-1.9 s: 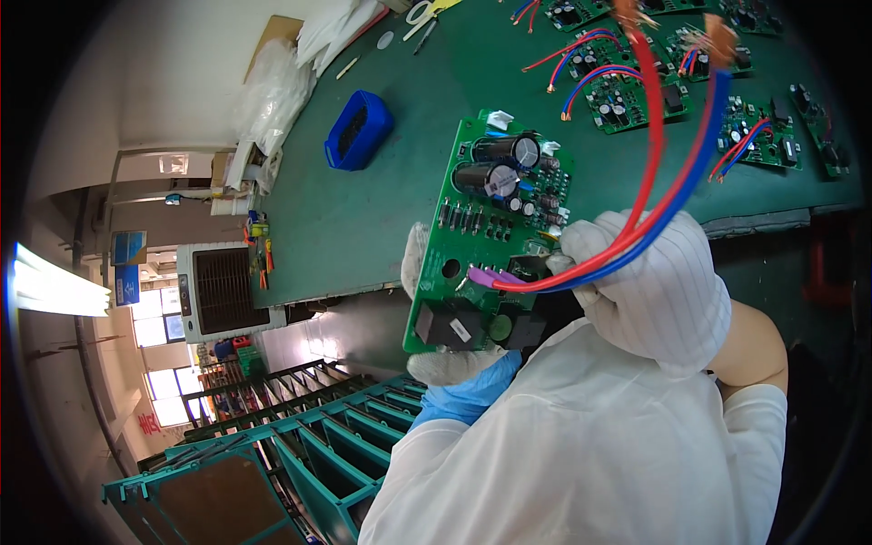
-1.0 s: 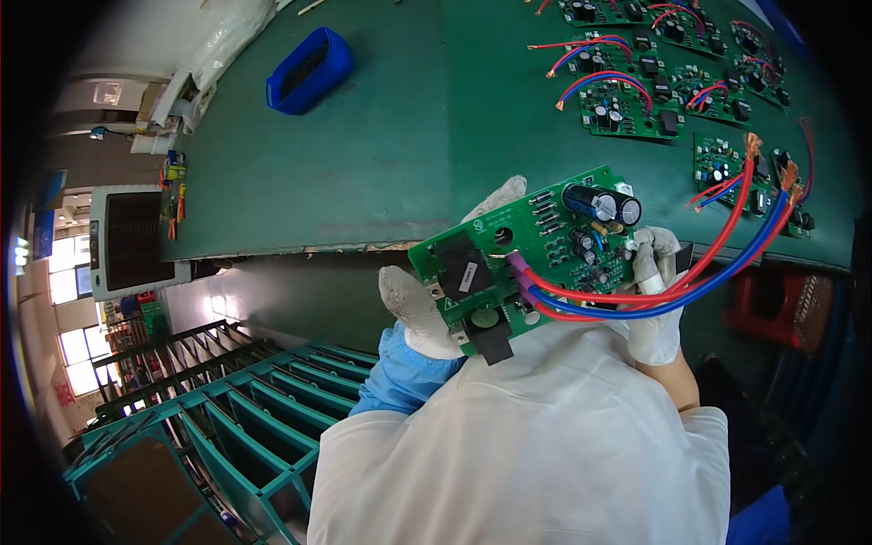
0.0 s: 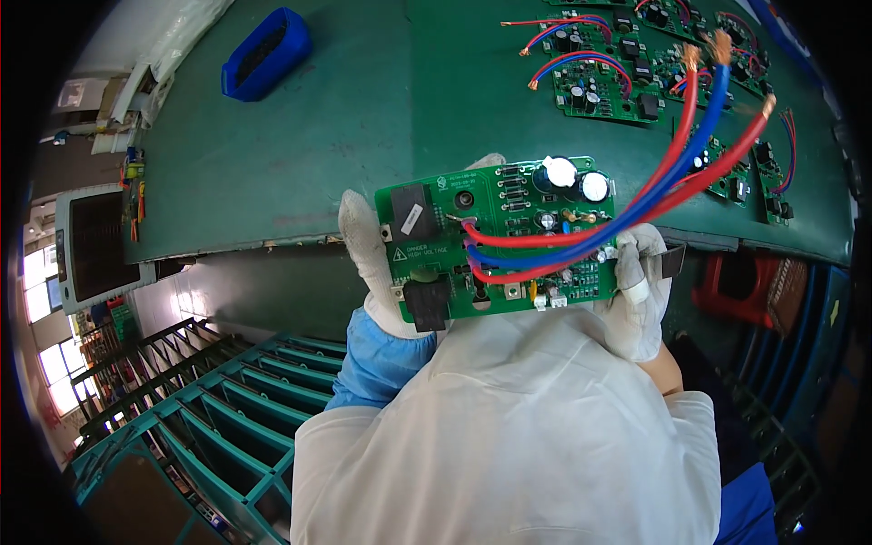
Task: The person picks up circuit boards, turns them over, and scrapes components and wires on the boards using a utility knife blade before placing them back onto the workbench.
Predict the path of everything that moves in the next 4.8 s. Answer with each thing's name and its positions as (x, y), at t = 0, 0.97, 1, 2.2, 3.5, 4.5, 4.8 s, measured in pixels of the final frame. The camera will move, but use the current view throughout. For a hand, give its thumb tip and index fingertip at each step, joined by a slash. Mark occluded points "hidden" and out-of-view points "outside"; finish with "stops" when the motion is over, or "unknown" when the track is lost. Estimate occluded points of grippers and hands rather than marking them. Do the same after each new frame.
green circuit board with red and blue wires: (496, 243) (525, 241) (523, 241) (502, 238) (507, 241) (511, 261) (486, 250)
utility knife blade with taped handle: (666, 266) (673, 267) (673, 267) (657, 260) (655, 286) (661, 290) (648, 277)
left hand: (325, 209)/(471, 160) (347, 187)/(469, 165) (352, 183)/(468, 165) (416, 226)/(394, 158) (377, 185)/(436, 179) (360, 199)/(437, 195) (342, 250)/(437, 188)
right hand: (611, 249)/(606, 240) (633, 256)/(634, 239) (631, 258)/(634, 241) (607, 247)/(598, 245) (608, 258)/(585, 256) (613, 278)/(596, 274) (587, 237)/(578, 233)

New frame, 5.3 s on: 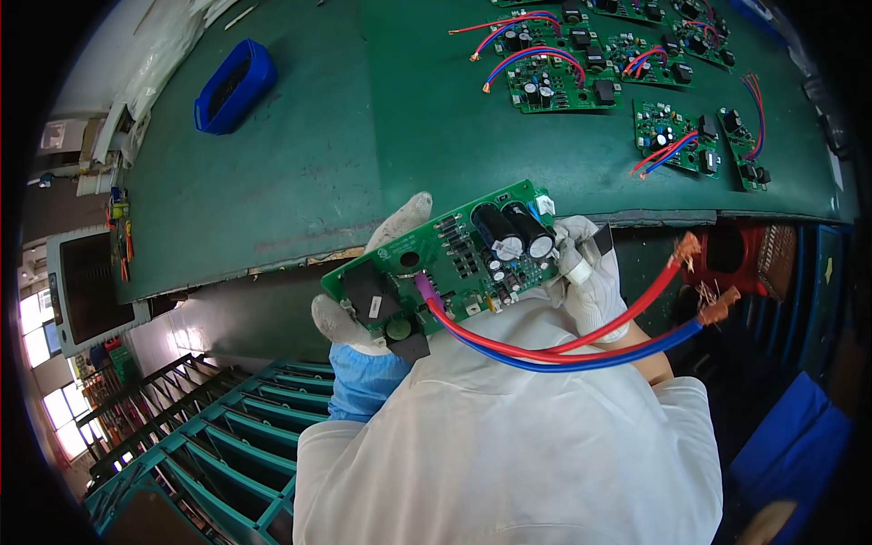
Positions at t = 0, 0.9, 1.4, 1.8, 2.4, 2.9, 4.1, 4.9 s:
green circuit board with red and blue wires: (443, 266) (480, 235) (503, 227) (516, 245) (496, 258) (494, 253) (496, 241) (494, 242)
utility knife blade with taped handle: (598, 245) (602, 214) (615, 211) (605, 208) (649, 230) (647, 220) (639, 191) (632, 183)
left hand: (298, 295)/(421, 201) (343, 206)/(464, 171) (457, 330)/(444, 214) (458, 323)/(509, 248) (338, 223)/(451, 219) (348, 214)/(466, 209) (363, 207)/(482, 200) (362, 216)/(476, 195)
right hand: (561, 239)/(548, 229) (583, 216)/(558, 199) (593, 218)/(563, 208) (603, 208)/(558, 215) (608, 223)/(581, 207) (606, 222)/(586, 195) (582, 211)/(584, 168) (602, 183)/(571, 178)

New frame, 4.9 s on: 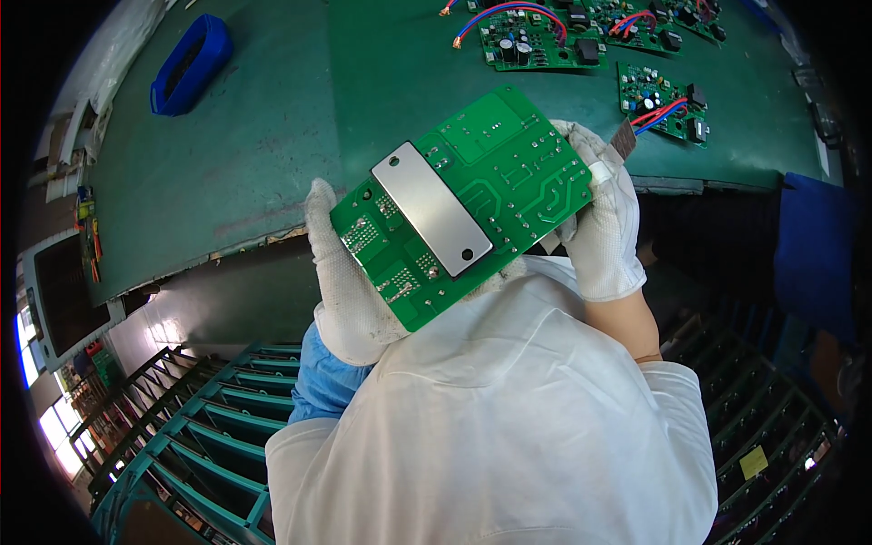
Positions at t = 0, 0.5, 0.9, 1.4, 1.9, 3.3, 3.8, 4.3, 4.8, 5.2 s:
green circuit board with red and blue wires: (463, 207) (469, 206) (490, 195) (495, 208) (495, 217) (508, 136) (746, 137) (737, 135) stops
green circuit board with red and blue wires: (542, 46) (542, 46) (542, 46) (542, 46) (542, 46) (542, 46) (542, 46) (542, 46) (538, 50) (465, 180)
utility knife blade with taped handle: (620, 143) (619, 143) (619, 141) (631, 154) (646, 167) hidden hidden hidden hidden (520, 155)
left hand: (311, 187)/(441, 154) (324, 178)/(462, 160) (338, 169)/(482, 143) (327, 173)/(478, 154) (317, 186)/(477, 171) (437, 243)/(462, 167) (435, 203)/(452, 182) (452, 57)/(436, 33) (487, 47)/(480, 48) (416, 148)/(411, 143)
right hand: (586, 142)/(549, 137) (591, 145)/(560, 136) (604, 134)/(566, 124) (603, 151)/(567, 133) (621, 158)/(582, 140) (526, 164)/(540, 149) (761, 136)/(761, 140) (752, 139)/(757, 139) (642, 171)/(654, 149) (495, 160)/(498, 120)

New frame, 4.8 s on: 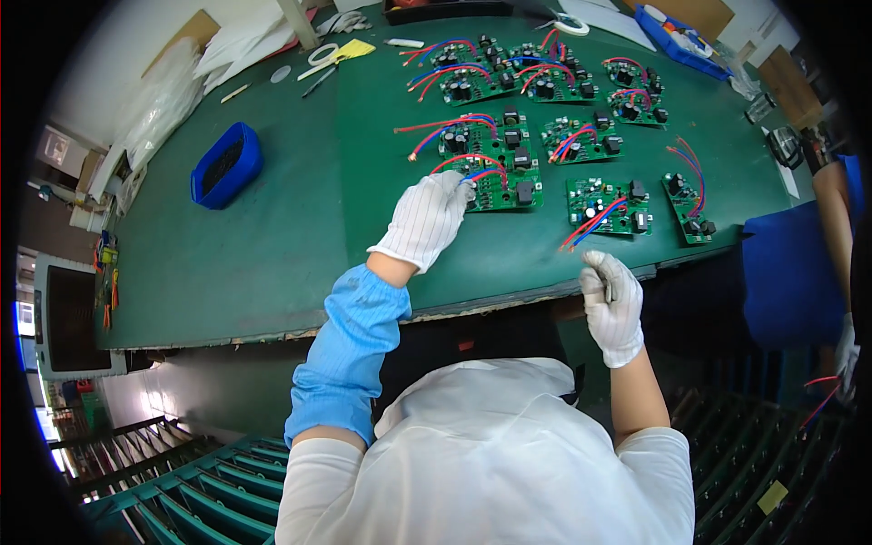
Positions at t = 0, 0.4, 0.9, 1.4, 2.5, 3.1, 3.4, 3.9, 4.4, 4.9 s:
green circuit board with red and blue wires: (499, 184) (444, 297) (414, 273) (401, 304) (421, 322) (410, 317) (398, 313) (395, 314) (418, 352) (437, 377)
utility knife blade with taped handle: hidden (485, 276) (423, 263) (438, 244) (488, 306) (490, 317) (497, 328) (475, 338) (457, 340) (436, 343)
left hand: (458, 189)/(453, 189) (404, 274)/(401, 270) (347, 239)/(340, 225) (310, 334)/(358, 274) (307, 311)/(384, 262) (295, 303)/(374, 262) (284, 299)/(367, 255) (278, 299)/(364, 254) (310, 304)/(403, 284) (399, 372)/(367, 310)
right hand: (584, 273)/(591, 253) (466, 281)/(467, 249) (404, 270)/(422, 255) (409, 261)/(412, 281) (450, 316)/(430, 301) (464, 327)/(439, 310) (478, 340)/(450, 342) (460, 349)/(440, 367) (553, 231)/(542, 228) (471, 316)/(449, 297)

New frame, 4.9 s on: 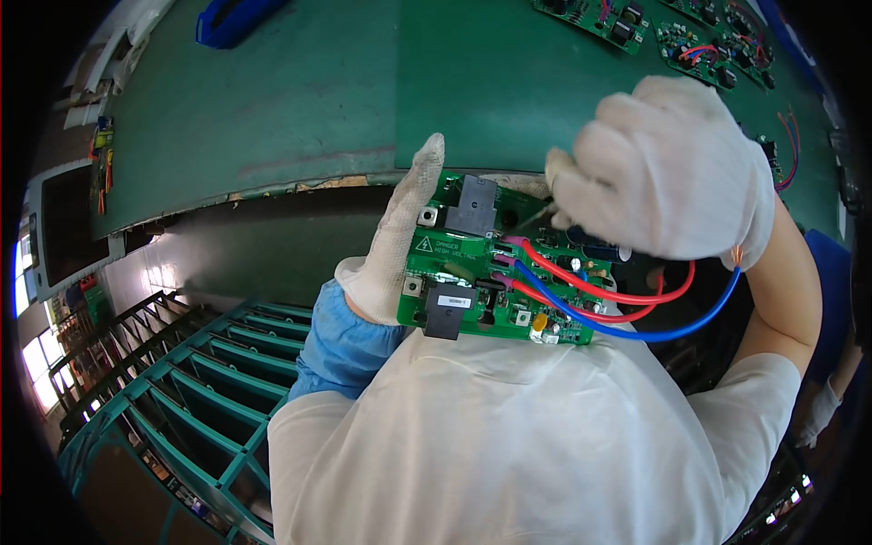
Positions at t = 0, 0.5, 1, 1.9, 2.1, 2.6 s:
green circuit board with red and blue wires: (507, 262) (521, 263) (521, 273) stops
utility knife blade with taped handle: (537, 218) (548, 227) (558, 236) (550, 231) (547, 240) (539, 236)
left hand: (462, 247)/(434, 151) (482, 261)/(466, 153) (470, 242)/(469, 162) (450, 191)/(495, 180) (438, 207)/(471, 189) (456, 204)/(472, 181)
right hand: (590, 193)/(579, 159) (585, 221)/(578, 194) (619, 216)/(606, 184) (599, 224)/(608, 190) (606, 228)/(602, 199) (594, 228)/(590, 196)

